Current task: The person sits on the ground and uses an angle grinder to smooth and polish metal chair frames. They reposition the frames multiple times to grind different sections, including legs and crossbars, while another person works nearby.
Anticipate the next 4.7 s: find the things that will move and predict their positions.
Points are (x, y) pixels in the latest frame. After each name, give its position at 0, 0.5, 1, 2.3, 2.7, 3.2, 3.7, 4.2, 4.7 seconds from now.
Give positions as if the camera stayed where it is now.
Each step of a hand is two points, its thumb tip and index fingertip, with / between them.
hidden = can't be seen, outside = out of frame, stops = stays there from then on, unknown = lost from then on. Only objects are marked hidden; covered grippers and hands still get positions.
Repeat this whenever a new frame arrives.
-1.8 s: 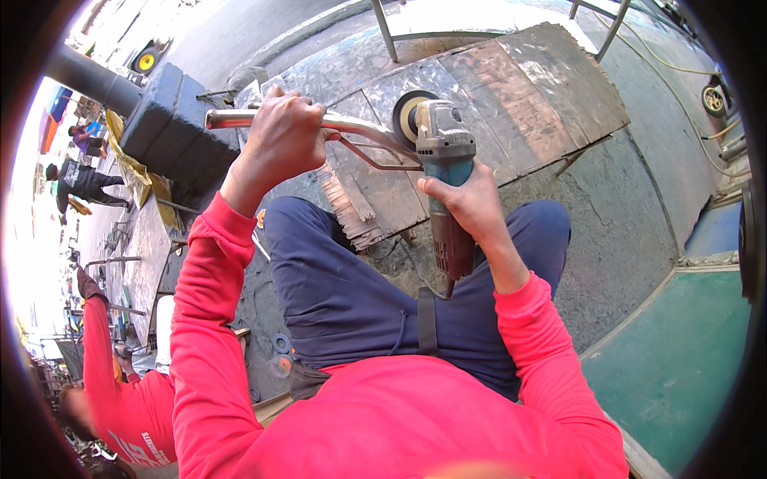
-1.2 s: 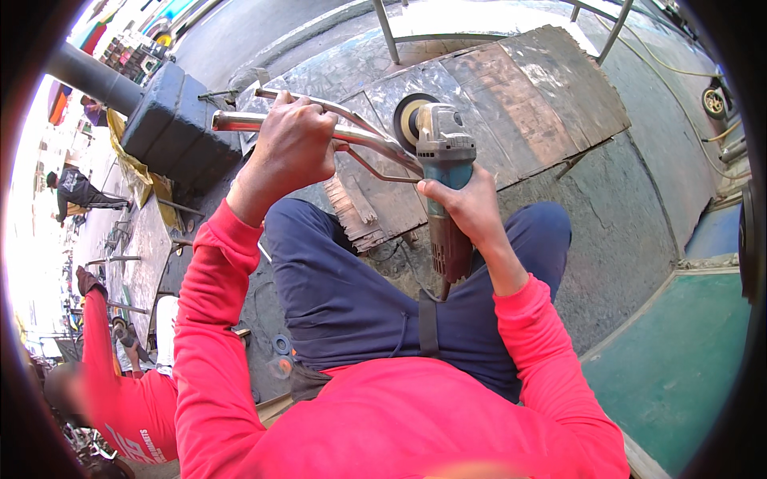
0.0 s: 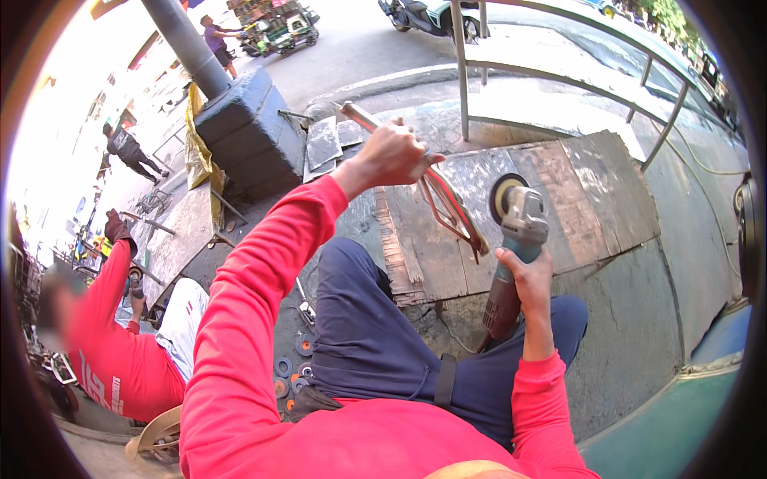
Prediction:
angle grinder with teal body: (519, 251) (542, 255) (551, 256) (526, 256) (525, 251) (520, 250) (518, 248) stops
shiny tubular metal frame: (436, 189) (463, 181) (471, 181) (465, 187) (476, 174) (482, 178) stops
left hand: (439, 162)/(412, 156) (456, 151)/(450, 144) (468, 148)/(483, 133) (466, 76)/(464, 93) (484, 72)/(480, 88) (481, 73)/(483, 90) (475, 72)/(477, 89) (470, 75)/(472, 90) (477, 73)/(478, 92)
right hand: (500, 251)/(509, 241) (532, 245)/(535, 245) (542, 246)/(546, 245) (511, 249)/(517, 245) (502, 253)/(518, 246) (500, 249)/(520, 240) (497, 248)/(517, 239) (495, 245)/(516, 236) (500, 238)/(515, 235)

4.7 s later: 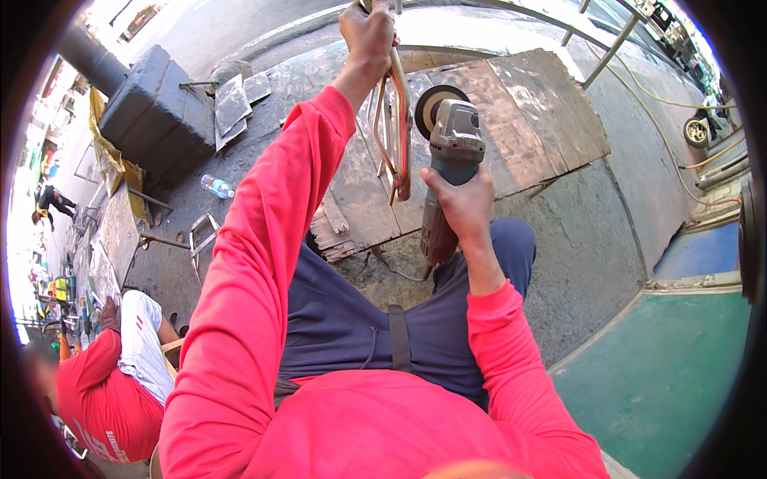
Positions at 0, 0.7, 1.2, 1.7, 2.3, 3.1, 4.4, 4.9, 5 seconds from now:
angle grinder with teal body: (453, 171) (448, 176) (448, 174) (453, 173) (442, 176) (444, 173) (433, 184) stops
shiny tubular metal frame: (397, 107) (392, 106) (391, 108) (387, 109) (384, 108) (376, 108) (361, 116) stops
left hand: outside/(382, 11) outside/(367, 9) outside/(366, 10) outside/(358, 11) outside/(351, 10) outside/(342, 12) (315, 7)/(311, 25) (325, 5)/(321, 25) (326, 5)/(322, 25)
right hand: (426, 170)/(444, 163) (421, 179)/(445, 167) (421, 176)/(442, 165) (424, 177)/(443, 165) (415, 183)/(438, 166) (414, 174)/(436, 160) (405, 191)/(422, 174) stops

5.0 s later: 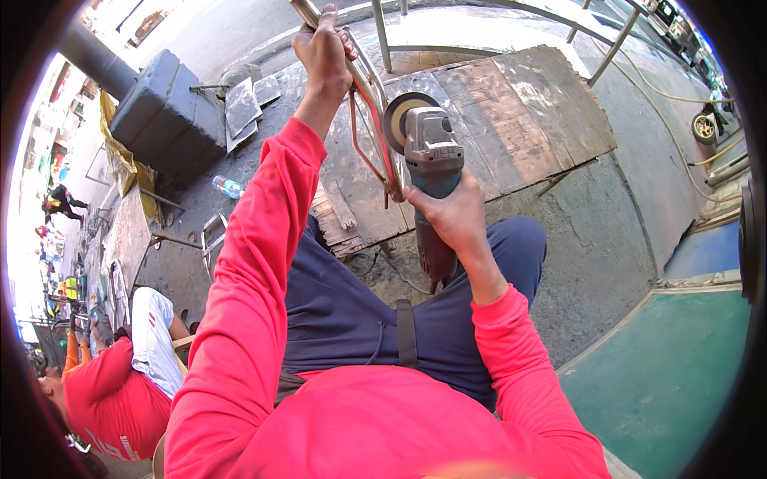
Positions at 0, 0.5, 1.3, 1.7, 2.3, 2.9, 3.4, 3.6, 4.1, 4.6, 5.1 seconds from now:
angle grinder with teal body: (434, 181) (437, 184) (434, 188) (429, 190) (423, 194) stops
shiny tubular metal frame: (370, 113) (369, 113) (363, 114) stops
left hand: (328, 8)/(325, 27) (330, 6)/(328, 27) (315, 9)/(318, 29) (311, 12)/(313, 31) (303, 16)/(303, 38) (300, 19)/(302, 41) (301, 19)/(303, 41) (302, 19)/(305, 40) (301, 19)/(303, 41) (306, 18)/(309, 39) (309, 19)/(313, 40)
right hand: (409, 189)/(428, 171) (412, 191)/(427, 173) (410, 195)/(425, 176) (402, 197)/(417, 181) (398, 202)/(412, 185) (395, 206)/(408, 189) stops

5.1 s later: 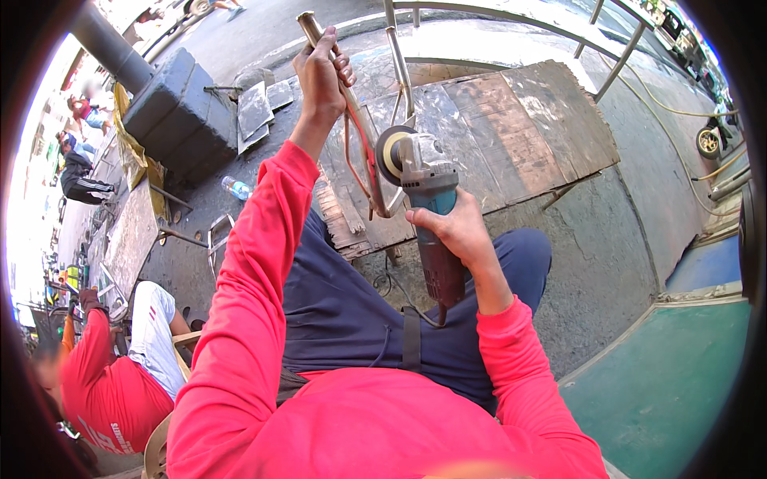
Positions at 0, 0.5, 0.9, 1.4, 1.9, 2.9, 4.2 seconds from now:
angle grinder with teal body: (433, 207) (436, 199) (442, 184) (446, 175) stops
shiny tubular metal frame: (372, 123) (374, 121) (390, 113) (390, 111) (390, 110) (386, 111) (384, 112)
left hand: (330, 28)/(332, 48) (333, 21)/(334, 41) (361, 9)/(359, 26) (353, 11)/(359, 25) (349, 12)/(355, 27) (344, 14)/(344, 28) (343, 14)/(343, 29)
right hand: (409, 215)/(421, 200) (412, 205)/(429, 187) (418, 190)/(444, 175) (420, 180)/(444, 168) stops

